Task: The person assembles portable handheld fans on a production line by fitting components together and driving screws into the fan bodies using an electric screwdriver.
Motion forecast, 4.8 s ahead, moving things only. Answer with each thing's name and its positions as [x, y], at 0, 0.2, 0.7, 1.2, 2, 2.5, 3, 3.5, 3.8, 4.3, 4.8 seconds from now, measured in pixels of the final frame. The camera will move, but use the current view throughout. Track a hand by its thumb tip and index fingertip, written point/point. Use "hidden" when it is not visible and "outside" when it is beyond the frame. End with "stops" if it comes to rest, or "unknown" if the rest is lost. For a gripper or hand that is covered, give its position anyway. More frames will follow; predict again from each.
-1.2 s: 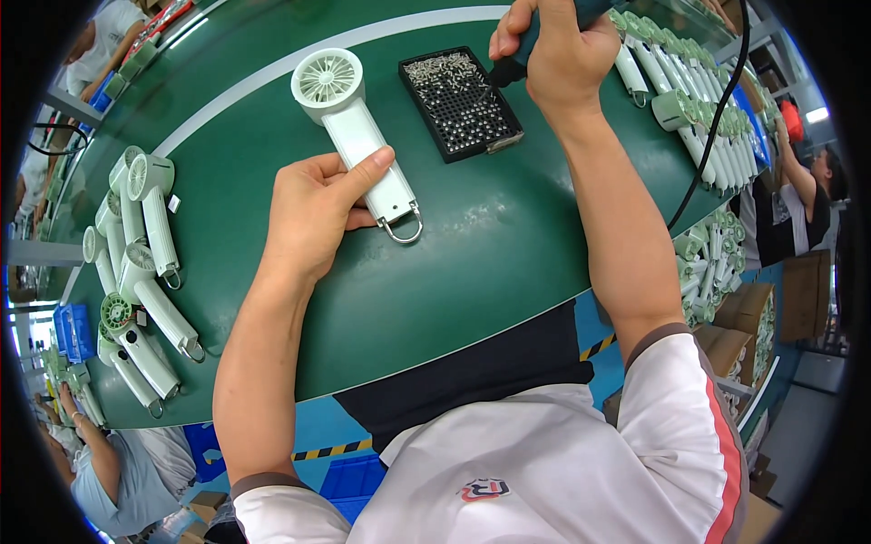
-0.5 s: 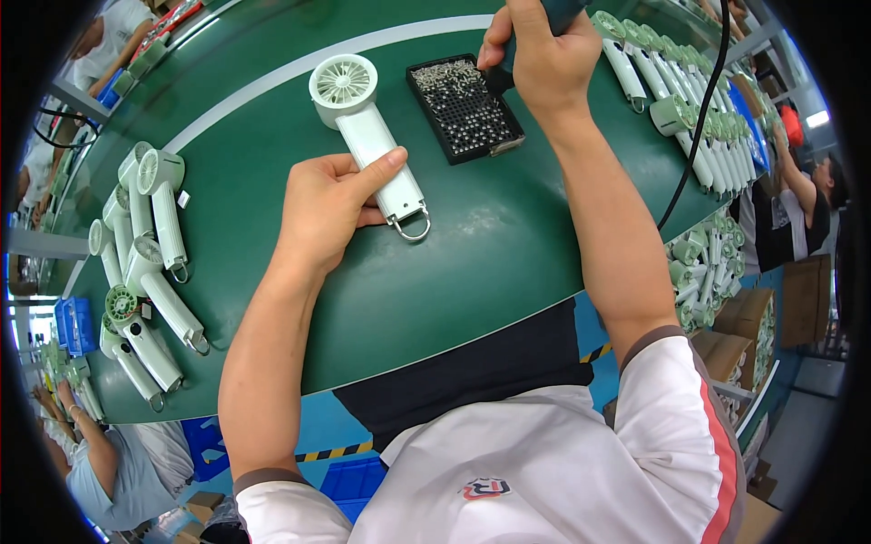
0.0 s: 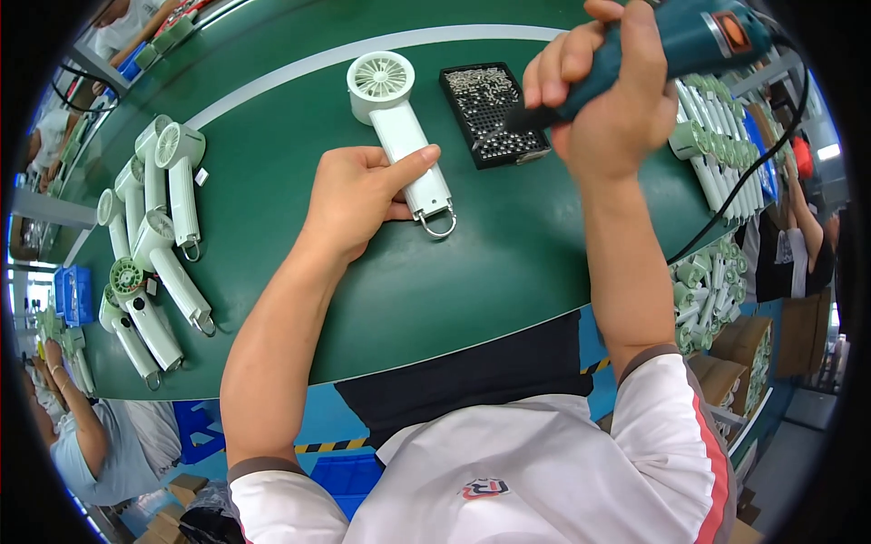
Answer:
pale green handheld fan: [399, 133] [399, 133] [401, 133] [406, 128] [401, 106] [391, 184] [407, 244] [424, 250] [459, 250] [465, 256] [456, 252]
teal electric screwdriver: [640, 61] [630, 100] [609, 94] [568, 82] [594, 102] [588, 113] [613, 167] stops
left hand: [436, 149]/[420, 174] [437, 148]/[421, 175] [438, 149]/[424, 175] [439, 152]/[425, 172] [404, 158]/[362, 149] [399, 225]/[348, 226] [444, 276]/[381, 290] [364, 135]/[367, 112] [418, 190]/[424, 154] [439, 202]/[447, 160] [437, 208]/[439, 161]
right hand: [636, 21]/[582, 0] [631, 69]/[536, 33] [552, 83]/[488, 64] [474, 92]/[452, 102] [590, 130]/[607, 133] [590, 146]/[607, 111] [452, 201]/[398, 135] [463, 204]/[458, 154] [475, 204]/[423, 168] [485, 219]/[406, 178] [468, 209]/[413, 174]

